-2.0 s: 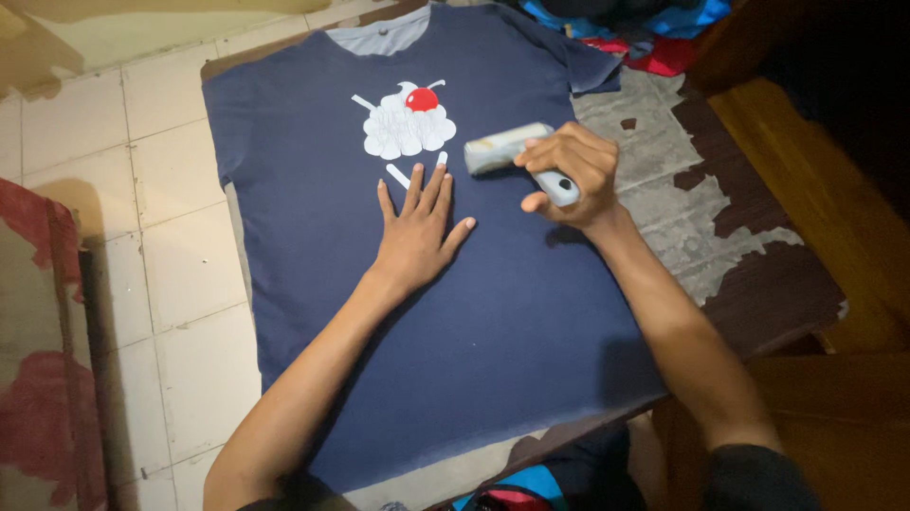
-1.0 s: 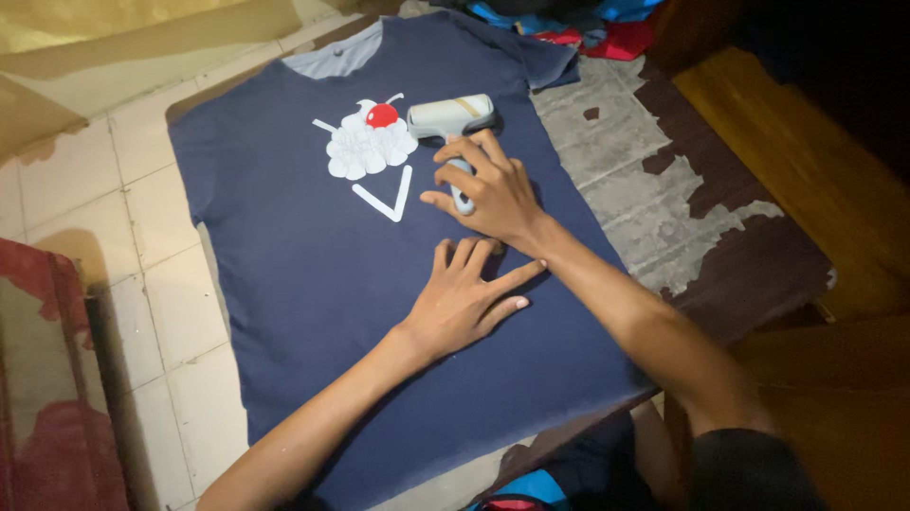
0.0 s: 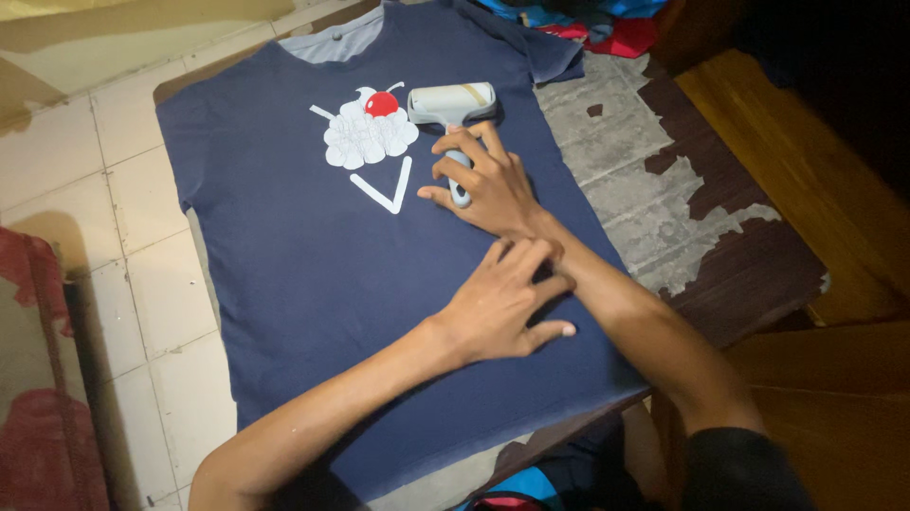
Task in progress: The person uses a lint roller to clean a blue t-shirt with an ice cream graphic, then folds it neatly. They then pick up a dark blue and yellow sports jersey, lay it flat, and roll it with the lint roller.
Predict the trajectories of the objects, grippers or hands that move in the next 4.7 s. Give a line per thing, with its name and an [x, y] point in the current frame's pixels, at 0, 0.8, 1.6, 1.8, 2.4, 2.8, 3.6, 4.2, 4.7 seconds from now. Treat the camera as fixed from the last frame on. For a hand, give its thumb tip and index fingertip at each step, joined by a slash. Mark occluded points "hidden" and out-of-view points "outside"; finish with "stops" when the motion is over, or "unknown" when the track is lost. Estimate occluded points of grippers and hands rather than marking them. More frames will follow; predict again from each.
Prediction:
gray lint roller: [454, 125] [442, 159] [470, 198] [467, 186] [494, 192] [469, 189] [466, 205] [471, 158] [685, 178]
left hand: [562, 333]/[564, 282] [505, 258]/[491, 242] [408, 206]/[400, 176] [414, 210]/[390, 171] [409, 209]/[389, 176] [407, 208]/[387, 175] [404, 206]/[385, 172] [408, 203]/[383, 171] [506, 118]/[488, 110]
right hand: [427, 196]/[444, 178] [449, 179]/[458, 172] [468, 215]/[492, 188] [466, 234]/[487, 189] [490, 161]/[515, 152] [474, 177]/[488, 166] [468, 183]/[479, 184] [466, 164]/[479, 161] [546, 123]/[592, 61]

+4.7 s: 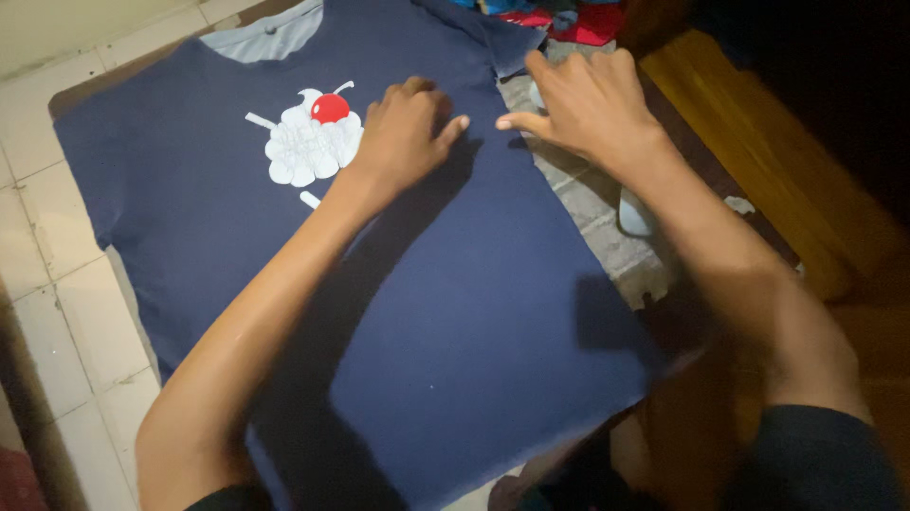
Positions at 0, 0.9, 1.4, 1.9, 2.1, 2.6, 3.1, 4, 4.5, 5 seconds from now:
navy t-shirt with ice cream graphic: [384, 263] [375, 259] [385, 274] [395, 290] [401, 288] [402, 290] [403, 293] [417, 298] [477, 272] [473, 274]
left hand: [461, 124]/[443, 115] [518, 55]/[511, 46] unknown
right hand: [503, 129]/[547, 66] [546, 70]/[552, 24] unknown

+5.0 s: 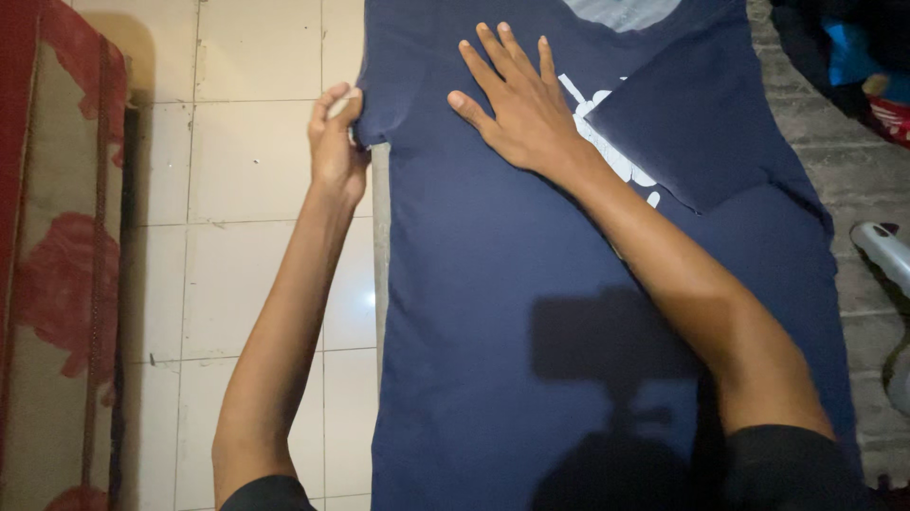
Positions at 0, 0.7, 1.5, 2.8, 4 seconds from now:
navy t-shirt with ice cream graphic: [597, 270] [591, 258] [597, 257] [570, 235] [545, 225]
left hand: [357, 93]/[345, 82] [486, 130]/[524, 69] [482, 109]/[495, 87] [503, 67]/[491, 59] outside
right hand: [451, 101]/[465, 45] outside [493, 1]/outside [623, 14]/[616, 9] outside

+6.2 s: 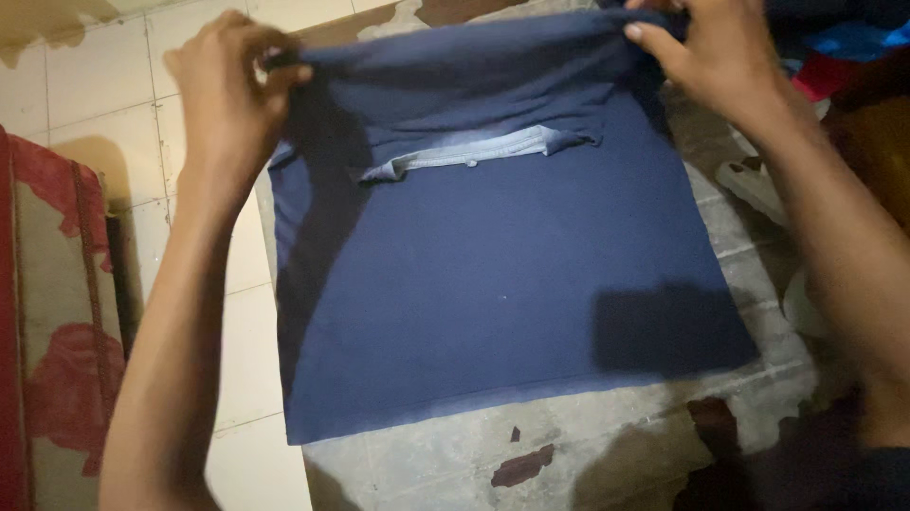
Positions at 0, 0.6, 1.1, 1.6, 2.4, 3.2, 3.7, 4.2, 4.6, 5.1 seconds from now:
navy t-shirt with ice cream graphic: [491, 227] [503, 258] [501, 255] [498, 250] [499, 242] [493, 248] [500, 245] [500, 187] [486, 215] [474, 226]
left hand: [302, 73]/[291, 58] [318, 258]/[336, 243] [346, 255]/[333, 228] [441, 206]/[445, 152] [327, 244]/[350, 221] [350, 251]/[339, 229] [359, 156]/[343, 144] [341, 96]/[323, 88] [314, 203]/[307, 200] [330, 323]/[330, 293]

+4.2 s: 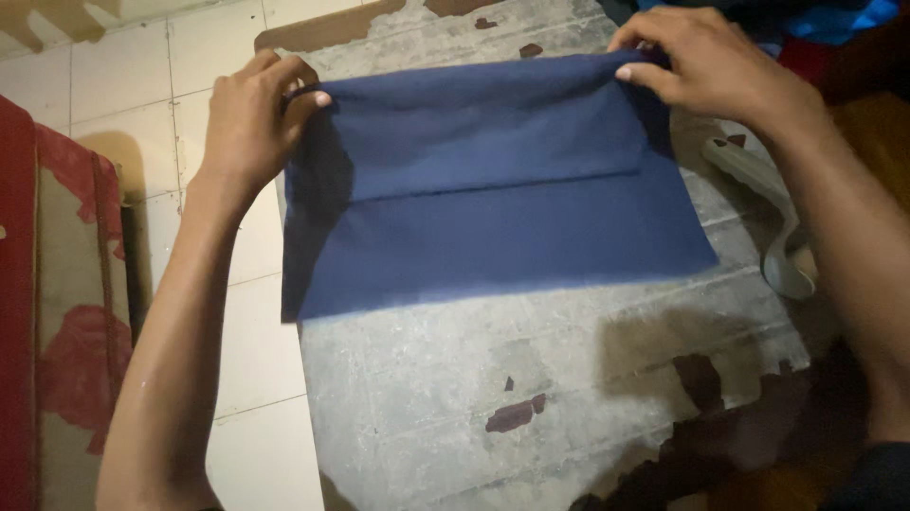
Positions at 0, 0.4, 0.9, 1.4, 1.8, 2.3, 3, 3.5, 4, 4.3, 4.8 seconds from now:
navy t-shirt with ice cream graphic: [491, 185] [477, 213] [466, 224] [509, 213] [503, 229] [509, 233] [511, 234] [498, 235] [508, 244] [519, 263] [518, 277]
left hand: [328, 99]/[309, 91] [305, 207]/[298, 204] [325, 326]/[325, 297] [360, 167]/[363, 150] [438, 79]/[437, 74] [426, 202]/[448, 157] [452, 313]/[489, 287] [457, 363]/[486, 334] [489, 363]/[502, 324] [499, 391]/[501, 359] [494, 400]/[497, 383]
right hand: [622, 80]/[622, 53] [659, 160]/[651, 142] [636, 263]/[626, 233] [604, 340]/[583, 309] [488, 366]/[468, 339] [489, 251]/[467, 202] [590, 232]/[522, 217] [583, 321]/[498, 325] [539, 351]/[523, 308] [551, 379]/[528, 325] [610, 397]/[562, 388]

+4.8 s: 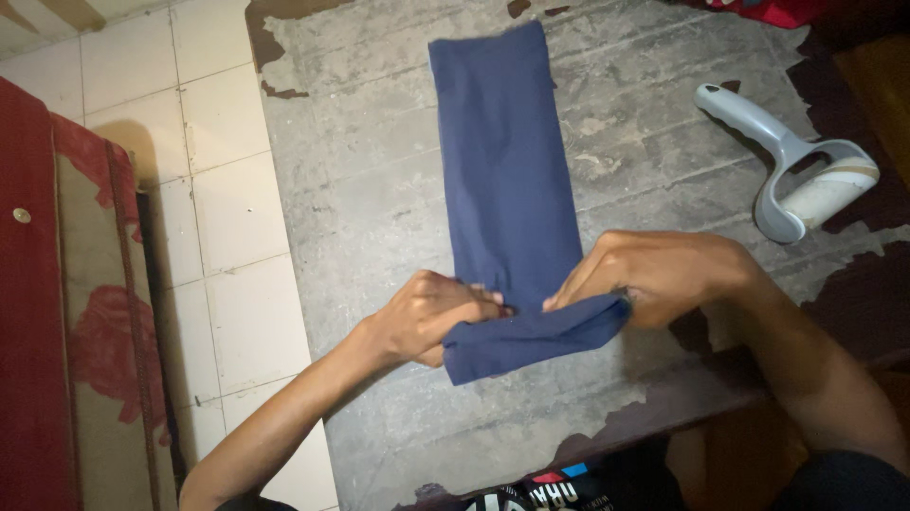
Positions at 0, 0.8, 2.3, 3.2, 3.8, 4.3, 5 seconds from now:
navy t-shirt with ice cream graphic: [515, 213] [503, 176] [510, 173] [518, 167] [538, 176] [530, 165] [534, 164]
left hand: [492, 324]/[495, 311] [457, 178]/[454, 170] [438, 220]/[465, 199] [451, 176]/[456, 165] [489, 173]/[475, 165] [482, 128]/[474, 132] [484, 115]/[474, 119]
right hand: [598, 320]/[554, 313] [542, 180]/[542, 162] [572, 208]/[531, 187] [571, 184]/[571, 194] [592, 205]/[593, 212] [579, 150]/[582, 161] [599, 123]/[592, 154]

